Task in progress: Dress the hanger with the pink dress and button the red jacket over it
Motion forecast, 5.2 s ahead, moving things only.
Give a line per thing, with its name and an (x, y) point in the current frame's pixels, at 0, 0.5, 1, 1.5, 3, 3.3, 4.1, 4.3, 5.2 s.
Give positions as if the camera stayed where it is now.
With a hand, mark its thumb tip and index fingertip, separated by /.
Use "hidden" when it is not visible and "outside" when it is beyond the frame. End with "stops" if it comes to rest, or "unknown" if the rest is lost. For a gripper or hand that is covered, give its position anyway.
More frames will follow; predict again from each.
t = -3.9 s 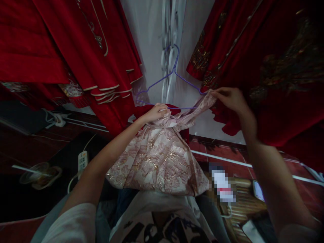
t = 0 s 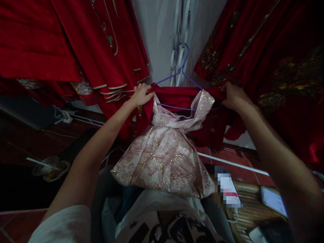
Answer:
red jacket with flower buttons: (178, 100) (178, 100) (176, 100) (174, 105) (174, 111) stops
purple wire hanger: (179, 84) (180, 84) (181, 79) (183, 71) stops
left hand: (153, 93)/(152, 93) (154, 97)/(153, 95) (160, 95)/(161, 95) (163, 95)/(168, 99) (171, 113)/(173, 110) (175, 112)/(176, 111) (174, 113)/(176, 110) (169, 113)/(173, 111) (157, 122)/(160, 122)
right hand: (225, 101)/(222, 90) (218, 99)/(221, 92) (188, 91)/(190, 95) (176, 100)/(178, 103) (177, 110)/(178, 107) (178, 109)/(177, 107) (176, 114)/(179, 100) (168, 128)/(180, 108) (162, 124)/(163, 118)

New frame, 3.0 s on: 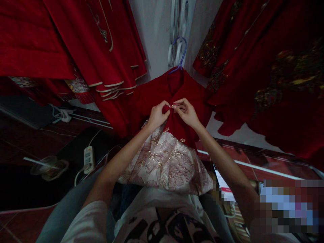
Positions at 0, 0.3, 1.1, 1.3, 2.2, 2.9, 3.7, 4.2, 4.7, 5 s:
left hand: (169, 110)/(171, 107) (172, 110)/(173, 109) (171, 111)/(173, 108) (166, 111)/(170, 108) (155, 120)/(157, 120) (153, 119)/(152, 116) (154, 116)/(153, 113) (154, 115)/(153, 113) (153, 123)/(151, 113) (152, 132)/(148, 123)
right hand: (174, 107)/(175, 104) (175, 106)/(174, 104) (173, 111)/(177, 97) (165, 126)/(177, 106) (159, 122)/(159, 115) (158, 120)/(158, 114) (158, 115)/(157, 111) (158, 114)/(156, 110) (163, 118)/(160, 117) (172, 129)/(172, 128)

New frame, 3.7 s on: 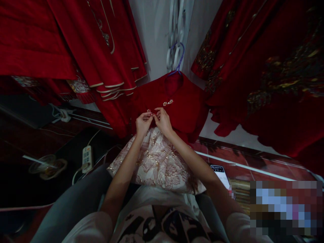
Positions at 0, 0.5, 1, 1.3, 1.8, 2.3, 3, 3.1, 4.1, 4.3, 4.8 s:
left hand: (152, 116)/(151, 113) (152, 115)/(151, 113) (151, 123)/(149, 113) (150, 132)/(146, 122) (147, 127)/(147, 127) (164, 139)/(165, 139) (157, 133)/(157, 127) stops
right hand: (156, 116)/(155, 111) (156, 114)/(154, 110) (161, 118)/(158, 117) (170, 129)/(169, 128) (166, 132)/(168, 130) (175, 129)/(177, 128) (162, 131)/(160, 130) (163, 130)/(158, 128) (161, 128)/(160, 126) stops

